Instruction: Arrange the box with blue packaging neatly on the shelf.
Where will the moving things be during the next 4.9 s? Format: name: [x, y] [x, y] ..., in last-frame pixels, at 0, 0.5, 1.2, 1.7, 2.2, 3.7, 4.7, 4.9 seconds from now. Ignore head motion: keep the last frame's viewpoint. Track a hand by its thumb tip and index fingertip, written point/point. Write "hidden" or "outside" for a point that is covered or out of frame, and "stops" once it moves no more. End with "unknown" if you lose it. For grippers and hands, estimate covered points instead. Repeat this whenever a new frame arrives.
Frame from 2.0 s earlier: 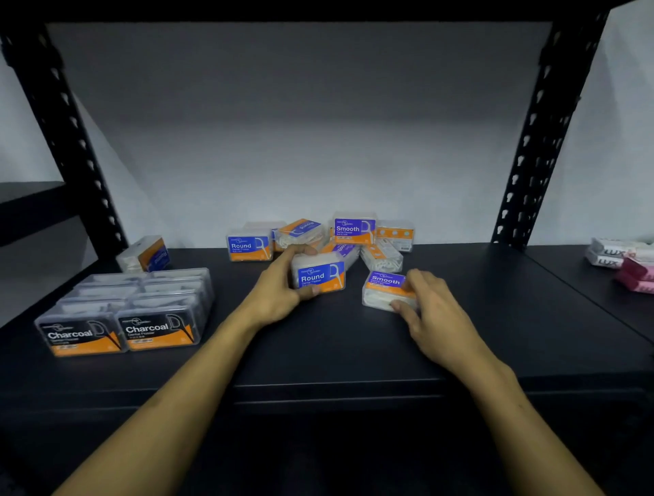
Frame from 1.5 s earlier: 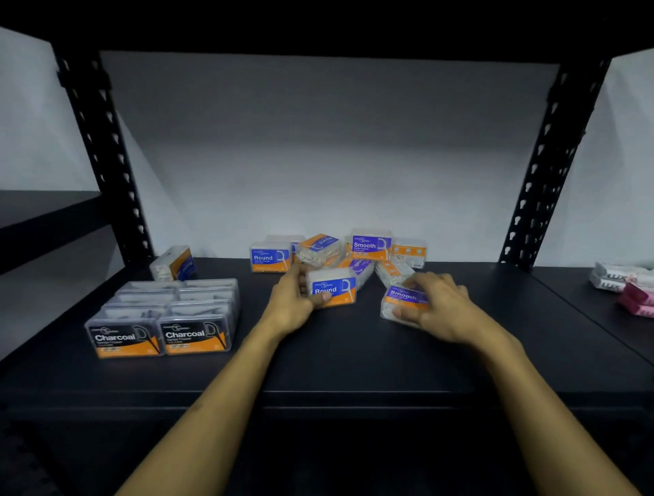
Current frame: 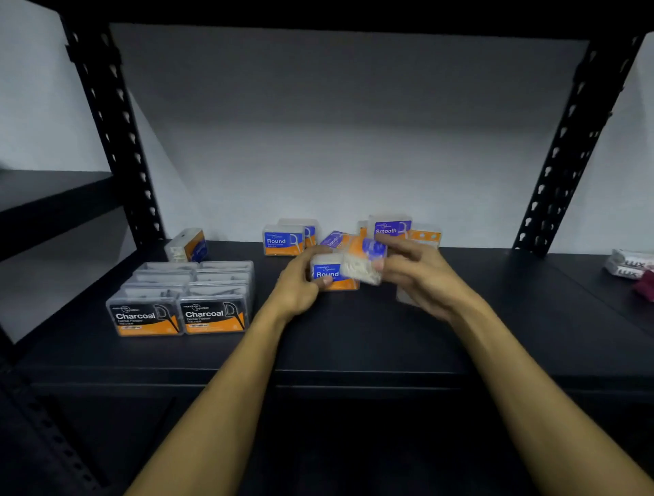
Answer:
blue Round flosser box: [333, 273] [339, 276] [335, 298] [336, 307] [327, 310] [327, 318] stops
blue Round flosser box: [362, 259] [394, 308] [412, 310] [399, 308] [390, 313] [393, 318] stops
left hand: [332, 284]/[332, 253] [342, 274]/[334, 259] [331, 294]/[317, 283] [330, 297]/[331, 282] [335, 314]/[317, 285] [342, 341]/[325, 297] [235, 228]/[230, 215] [206, 213]/[202, 202]
right hand: [376, 269]/[375, 242] [400, 306]/[396, 273] [423, 315]/[406, 287] [406, 308]/[396, 282] [399, 318]/[393, 294] [396, 334]/[389, 296] [311, 250]/[310, 232] [295, 248]/[295, 221]

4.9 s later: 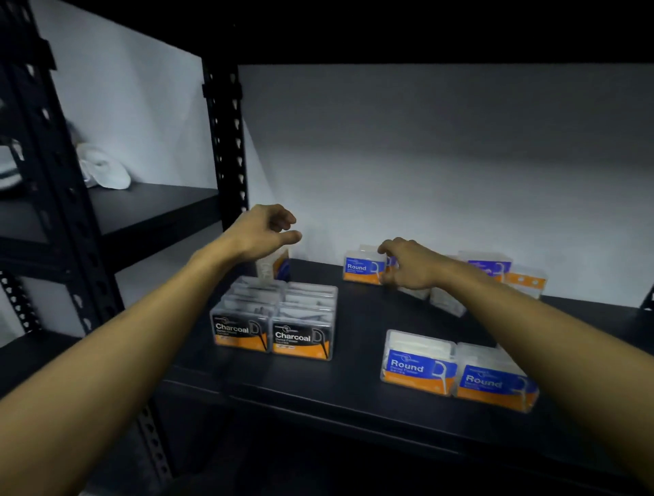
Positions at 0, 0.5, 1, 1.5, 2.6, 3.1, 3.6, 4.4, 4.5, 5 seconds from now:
blue Round flosser box: [273, 266] [277, 261] [317, 238] [412, 278] [418, 318] [413, 322] stops
blue Round flosser box: [364, 268] [364, 270] [386, 284] [466, 320] [490, 330] [486, 333] [485, 335] stops
left hand: [300, 235]/[296, 225] [280, 268]/[285, 236] [318, 247]/[321, 214] [415, 285]/[406, 249] [419, 303]/[416, 295] [412, 312]/[420, 306] [435, 329]/[430, 307] [431, 325]/[422, 315] [431, 324]/[425, 314] [433, 323]/[426, 308]
right hand: [378, 278]/[379, 249] [371, 269]/[372, 252] [394, 280]/[391, 264] [480, 321]/[475, 305] [517, 324]/[502, 310] [526, 319]/[489, 327] [494, 380]/[487, 318] [488, 381]/[483, 329] [487, 380]/[481, 326] [495, 380]/[480, 321]

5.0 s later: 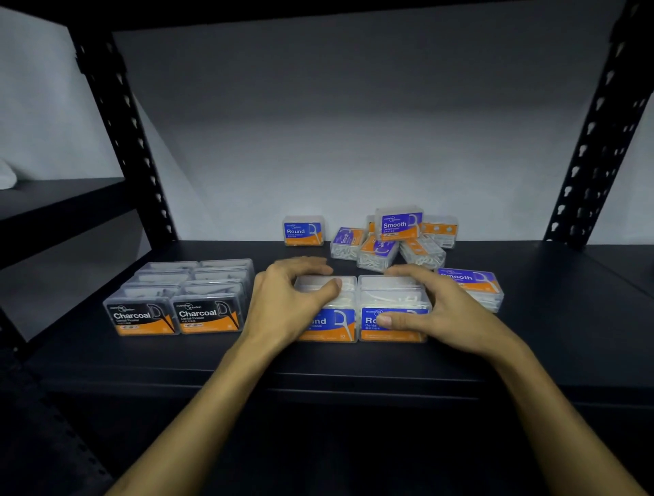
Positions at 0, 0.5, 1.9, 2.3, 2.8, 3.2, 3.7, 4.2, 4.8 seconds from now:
blue Round flosser box: [304, 231] [313, 232] [310, 243] [312, 243] [311, 244] [311, 243] [311, 246] [312, 252] [313, 266]
blue Round flosser box: [371, 223] [371, 223] [371, 223] [371, 223] [393, 233] [395, 233] [396, 232] [415, 203] [449, 247]
purple Smooth flosser box: [400, 224] [400, 224] [460, 238] [472, 240] stops
left hand: [337, 278]/[332, 265] [321, 232]/[318, 209] [318, 234]/[318, 222] [319, 235]/[319, 223] [319, 235]/[319, 223] [321, 233]/[318, 222] [321, 237]/[319, 225] [322, 243]/[320, 231] [327, 256]/[319, 243]
right hand: [385, 319]/[382, 269] [453, 276]/[453, 260] [456, 249]/[473, 234] [395, 231]/[392, 207] [411, 235]/[400, 231] [408, 241]/[416, 227] [393, 240]/[403, 225] [412, 210]/[421, 195] [445, 252]/[465, 225]

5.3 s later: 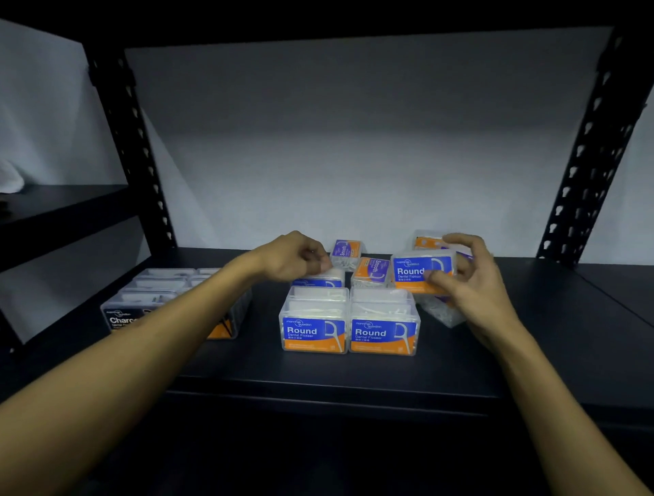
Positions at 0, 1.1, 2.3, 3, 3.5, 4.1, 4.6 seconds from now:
blue Round flosser box: [423, 272] [377, 281] [378, 283] stops
left hand: [326, 264]/[330, 265] [309, 271]/[318, 265] [333, 309]/[326, 277] [328, 309]/[321, 277] [330, 309]/[321, 275] [331, 311]/[322, 277] [352, 267]/[334, 240]
right hand: [426, 274]/[441, 245] [368, 314]/[369, 261] [370, 337]/[377, 270] [366, 340]/[387, 263] [364, 341]/[389, 267] [363, 340]/[391, 272] [447, 275]/[458, 250]

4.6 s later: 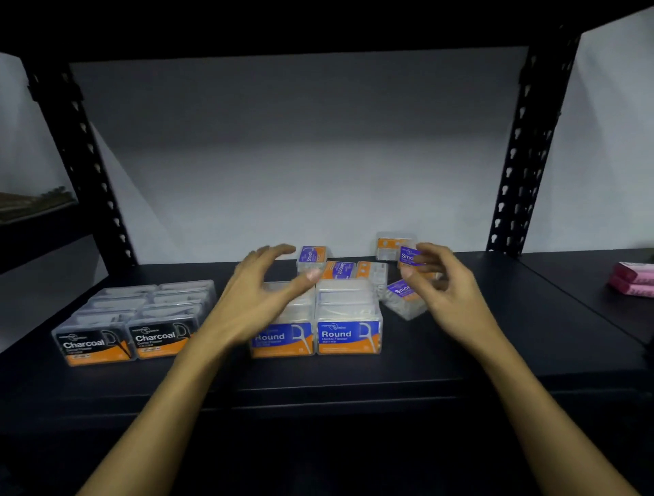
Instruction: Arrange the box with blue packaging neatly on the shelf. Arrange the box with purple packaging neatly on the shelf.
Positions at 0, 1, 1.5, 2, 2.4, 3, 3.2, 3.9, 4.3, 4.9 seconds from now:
purple Smooth flosser box: [406, 299] [438, 300] [437, 300] [448, 296] [496, 299] [515, 312] [512, 318] [506, 324] [507, 323] [511, 328]
purple Smooth flosser box: [338, 270] [346, 265] [339, 271] [367, 227] [452, 282] [445, 321] [444, 322] [439, 332] [441, 333] [438, 327]
left hand: [314, 270]/[297, 246] [345, 277]/[359, 239] [342, 278]/[352, 267] [374, 232]/[370, 207] [463, 275]/[434, 253] [466, 318]/[451, 290] [493, 320]/[478, 294] [492, 328]/[474, 303] [494, 330]/[478, 298] [507, 300]/[479, 276]
right hand: [404, 272]/[412, 248] [427, 308]/[439, 270] [419, 307]/[441, 286] [426, 304]/[445, 277] [475, 319]/[494, 285] [502, 327]/[510, 287] [502, 337]/[508, 297] [502, 338]/[503, 290] [504, 340]/[512, 294] [521, 318]/[513, 290]

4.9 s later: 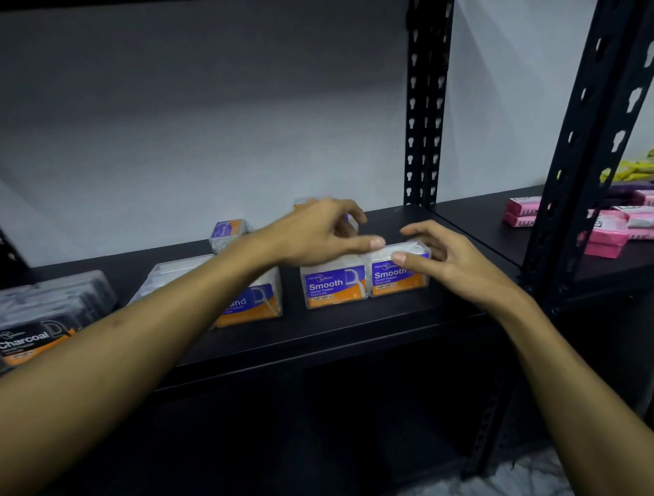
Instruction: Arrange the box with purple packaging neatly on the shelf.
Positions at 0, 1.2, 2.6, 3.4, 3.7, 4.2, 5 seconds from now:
purple Smooth flosser box: [350, 221] [341, 225] [388, 227] [390, 229] [385, 234] [384, 243] [381, 243]
purple Smooth flosser box: hidden [303, 238] [303, 204] [316, 232] [327, 240] [325, 249] [333, 249]
left hand: [382, 243]/[367, 226] [312, 234]/[305, 229] [309, 190]/[318, 159] [314, 236]/[325, 212] [322, 247]/[337, 220] [327, 240]/[334, 233] [353, 278]/[347, 243]
right hand: [396, 258]/[398, 234] [354, 222]/[351, 205] [397, 234]/[397, 215] [401, 221]/[403, 219] [397, 218]/[390, 218] [395, 230]/[379, 233] [382, 281]/[378, 248]

